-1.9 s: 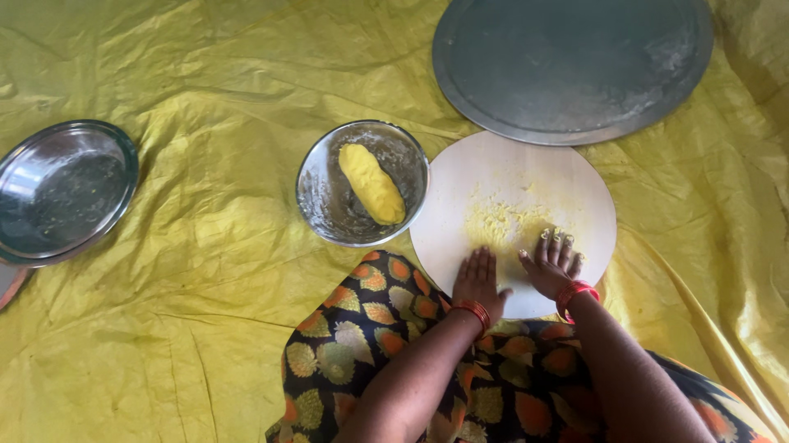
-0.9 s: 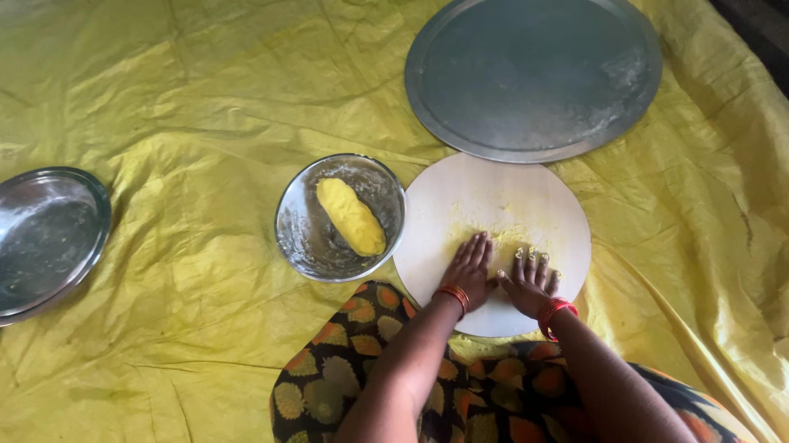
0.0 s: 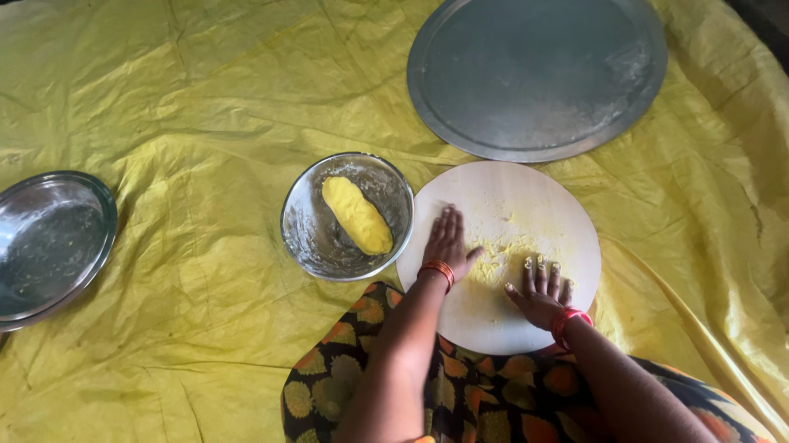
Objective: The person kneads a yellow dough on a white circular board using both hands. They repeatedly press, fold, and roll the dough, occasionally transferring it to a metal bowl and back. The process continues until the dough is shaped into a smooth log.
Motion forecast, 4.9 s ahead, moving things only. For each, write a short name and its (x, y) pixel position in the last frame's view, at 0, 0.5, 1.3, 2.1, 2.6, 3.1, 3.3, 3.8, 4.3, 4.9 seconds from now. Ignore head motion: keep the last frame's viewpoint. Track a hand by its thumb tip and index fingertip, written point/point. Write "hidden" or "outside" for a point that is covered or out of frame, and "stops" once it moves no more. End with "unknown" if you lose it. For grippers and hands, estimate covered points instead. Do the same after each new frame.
left hand: (485, 244)/(458, 207) (494, 271)/(473, 224) (509, 278)/(506, 244) (511, 316)/(507, 280) (524, 294)/(523, 259) (532, 266)/(534, 235) (516, 265)/(528, 244) (508, 279)/(513, 276) (481, 300)/(488, 290) (492, 254)/(505, 230)
right hand: (508, 292)/(528, 263) (505, 292)/(525, 264) (504, 291)/(525, 265) (516, 281)/(524, 258) (544, 278)/(536, 254) (546, 278)/(539, 249) (542, 275)/(538, 247) stops

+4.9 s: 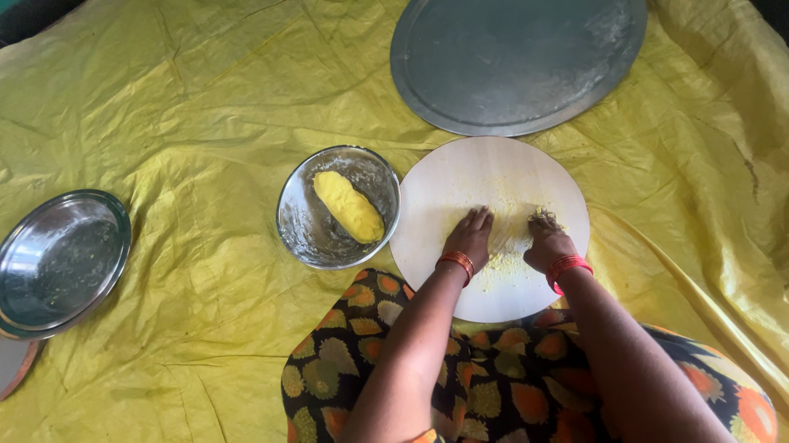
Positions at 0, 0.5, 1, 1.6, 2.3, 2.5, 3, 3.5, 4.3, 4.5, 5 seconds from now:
left hand: (481, 233)/(491, 209) (472, 286)/(480, 274) (507, 268)/(485, 238) (480, 257)/(487, 232) (434, 233)/(437, 226) (436, 233)/(435, 229) (455, 256)/(432, 244) (457, 262)/(431, 247) (454, 226)/(454, 228) (382, 201)/(356, 201) (363, 202)/(336, 215)
right hand: (533, 249)/(531, 219) (535, 250)/(536, 218) (549, 224)/(555, 225) (526, 240)/(525, 234) (513, 231)/(516, 230) (513, 226)/(514, 229) (454, 296)/(465, 261) (493, 253)/(514, 225) (493, 241)/(493, 238) (487, 248)/(490, 242) (478, 255)/(482, 249)

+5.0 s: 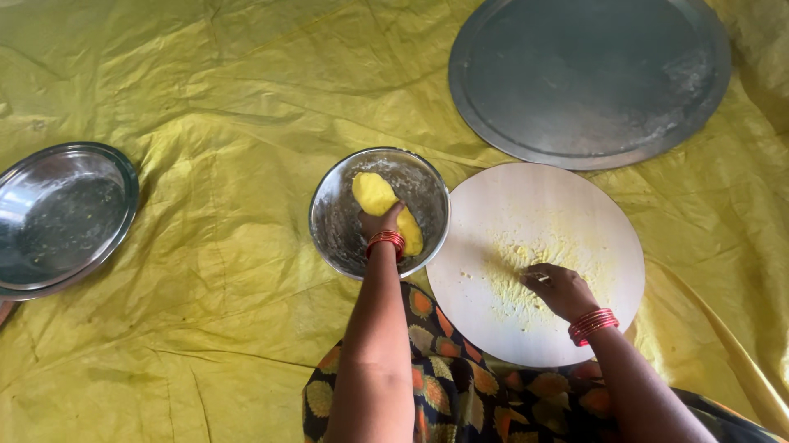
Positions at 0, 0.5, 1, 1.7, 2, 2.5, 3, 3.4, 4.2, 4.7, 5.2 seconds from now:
yellow dough log: (387, 212) (410, 175) (503, 196) (508, 191) stops
small steel mixing bowl: (380, 213) (380, 213) (380, 213) (380, 213) (380, 213) (380, 213) (380, 213) (387, 215) (363, 176) (215, 284) (194, 350)
left hand: (403, 201)/(369, 209) (424, 175)/(397, 152) (523, 228)/(518, 164) (511, 259)/(485, 208) (491, 282)/(468, 240) (440, 240)/(482, 241) (481, 251)/(477, 245) (389, 252)/(364, 271) (382, 235)/(389, 229) (251, 323)/(265, 317) (246, 370)/(265, 367)
right hand: (523, 279)/(525, 273) (526, 275)/(529, 269) (542, 262)/(539, 255) (492, 319)/(506, 285) (537, 271)/(549, 246) (532, 281)/(532, 264) (565, 265)/(560, 254) (556, 269)/(559, 256) (543, 263)/(550, 248) (531, 270)/(537, 254) (539, 273)/(546, 254)

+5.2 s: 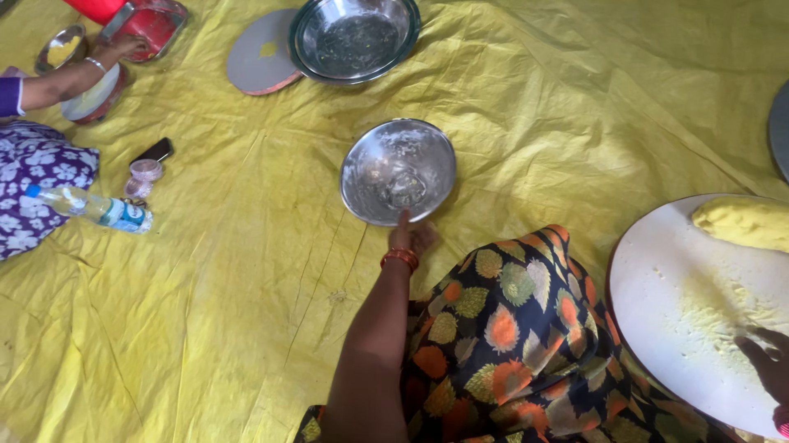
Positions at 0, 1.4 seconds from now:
left hand: (411, 214)/(422, 223) (410, 232)/(416, 241)

